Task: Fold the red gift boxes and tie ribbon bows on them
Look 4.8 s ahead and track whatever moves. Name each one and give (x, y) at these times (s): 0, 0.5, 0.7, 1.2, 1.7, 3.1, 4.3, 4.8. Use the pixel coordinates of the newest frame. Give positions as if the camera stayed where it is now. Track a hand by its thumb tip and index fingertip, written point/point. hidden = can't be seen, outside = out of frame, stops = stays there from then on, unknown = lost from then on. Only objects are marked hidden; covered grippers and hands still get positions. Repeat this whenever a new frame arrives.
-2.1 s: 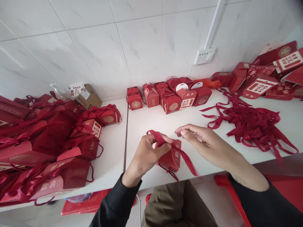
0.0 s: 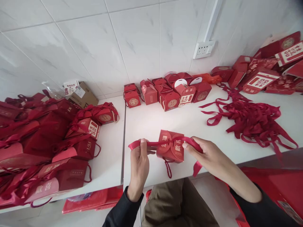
red gift box with gold characters and red cord handle: (170, 146) (170, 149) (171, 149) (169, 149) (169, 152) (169, 150) (162, 148) (162, 148)
red satin ribbon: (169, 142) (168, 142) (168, 142) (167, 142) (166, 137) (164, 140) (159, 141) (160, 142)
left hand: (146, 137)/(155, 147) (142, 130)/(151, 132) (155, 134)/(156, 140) (147, 127)/(148, 125) (168, 127)/(161, 127) (161, 128)/(159, 146) (145, 139)/(149, 139) (147, 134)/(150, 138)
right hand: (184, 143)/(191, 152) (191, 137)/(190, 138) (189, 134)/(189, 139) (193, 131)/(190, 132) (168, 132)/(164, 131) (171, 137)/(166, 129) (182, 138)/(179, 136) (180, 134)/(176, 134)

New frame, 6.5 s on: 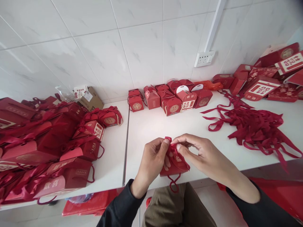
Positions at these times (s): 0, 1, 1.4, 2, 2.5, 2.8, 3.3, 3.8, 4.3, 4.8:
red satin ribbon: (171, 146) (169, 148) (171, 148) (169, 148) (169, 151) (171, 153) (169, 149) (172, 155) (170, 159) (171, 155)
left hand: (172, 139)/(171, 151) (169, 139)/(170, 153) (172, 141)/(171, 155) (170, 143)/(172, 143) (163, 153)/(170, 143) (160, 154)/(172, 148) (163, 156)/(168, 154) (162, 174)/(167, 176) (167, 182)/(169, 172) (174, 174)/(181, 173)
right hand: (177, 144)/(172, 146) (173, 150)/(170, 136) (174, 144)/(170, 141) (174, 149)/(171, 150) (172, 147)/(169, 141) (174, 141)/(168, 144) (174, 141)/(173, 146) (174, 138)/(174, 141) (176, 136)/(174, 136) (172, 143)/(174, 149)

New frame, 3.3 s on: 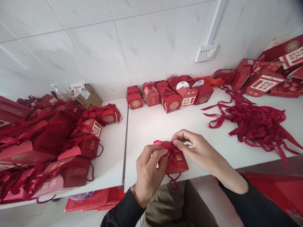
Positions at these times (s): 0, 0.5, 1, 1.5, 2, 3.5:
red gift box with gold characters and red cord handle: (176, 160) (172, 158) (171, 159) (174, 160) (180, 168) (169, 150)
red satin ribbon: (169, 148) (172, 153) (170, 158) (171, 153) (177, 159) (168, 148)
left hand: (162, 154)/(167, 152) (162, 172)/(167, 175) (167, 181)/(169, 171) (174, 173)/(181, 171) (179, 184)/(185, 182) (160, 141)/(158, 150)
right hand: (174, 139)/(173, 144) (174, 136)/(174, 139) (176, 134)/(174, 134) (172, 141)/(174, 147) (174, 131)/(176, 135) (180, 151)/(177, 152)

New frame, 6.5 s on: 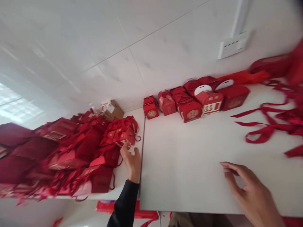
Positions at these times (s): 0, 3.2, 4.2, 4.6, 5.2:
red gift box with gold emblem and gold handle: (190, 110) (190, 110) (186, 156) (189, 163) (193, 173)
red satin ribbon: hidden (226, 164) (225, 185) (227, 187) (220, 189)
left hand: (136, 147)/(131, 142) (151, 190)/(170, 168) (180, 151)/(184, 142) (183, 159)/(189, 154) (184, 166)/(190, 169)
right hand: (228, 171)/(224, 166) (227, 141)/(231, 144) (201, 145)/(199, 148) (203, 153)/(206, 160) (194, 160)/(203, 171)

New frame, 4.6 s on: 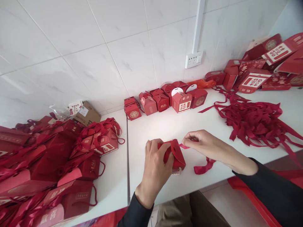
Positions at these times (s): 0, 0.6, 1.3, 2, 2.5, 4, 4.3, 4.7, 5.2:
red gift box with gold emblem and gold handle: (173, 156) (176, 164) (172, 166) (171, 168) (172, 164) (175, 168) (177, 167) (174, 164) (173, 163)
red satin ribbon: (203, 165) (199, 169) (200, 177) (203, 180) (157, 160) (167, 160) (166, 159) (169, 158) (169, 158)
left hand: (168, 152)/(173, 147) (170, 158)/(175, 160) (162, 168)/(157, 154) (157, 159)/(159, 163) (100, 158)/(97, 159) (162, 152)/(169, 149) (163, 150)/(167, 145) (161, 153)/(162, 147) (152, 156)/(155, 163)
right hand: (184, 143)/(186, 149) (178, 150)/(185, 158) (169, 153)/(171, 159) (164, 155)/(164, 158) (200, 163)/(201, 167) (172, 139)/(167, 145) (168, 150)/(167, 153) (172, 146)/(174, 147) (185, 143)/(184, 151)

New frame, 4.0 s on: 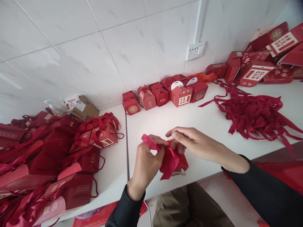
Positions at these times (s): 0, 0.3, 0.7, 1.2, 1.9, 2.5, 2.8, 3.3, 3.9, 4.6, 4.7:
red gift box with gold emblem and gold handle: (175, 161) (176, 159) (174, 157) (172, 155) (175, 155) (174, 153) (177, 152) stops
red satin ribbon: (167, 153) (166, 152) (168, 151) (168, 151) (170, 151) (173, 145) (171, 129) (174, 144) (174, 147) (175, 145) (175, 143)
left hand: (162, 146)/(169, 143) (162, 144)/(166, 139) (160, 146)/(162, 141) (152, 149)/(154, 156) (146, 148)/(151, 149) (143, 120)/(156, 127) (161, 109)/(170, 110) (151, 151)/(143, 142) (159, 148)/(161, 152) (162, 140)/(165, 140) (166, 137)/(168, 137)
right hand: (172, 133)/(167, 138) (167, 143)/(167, 146) (171, 139)/(174, 140) (184, 136)/(183, 144) (188, 139)/(190, 145) (186, 120)/(181, 123) (177, 128)/(163, 111) (193, 137)/(193, 125) (182, 152)/(180, 141) (190, 139)/(187, 139) (191, 137)/(187, 136)

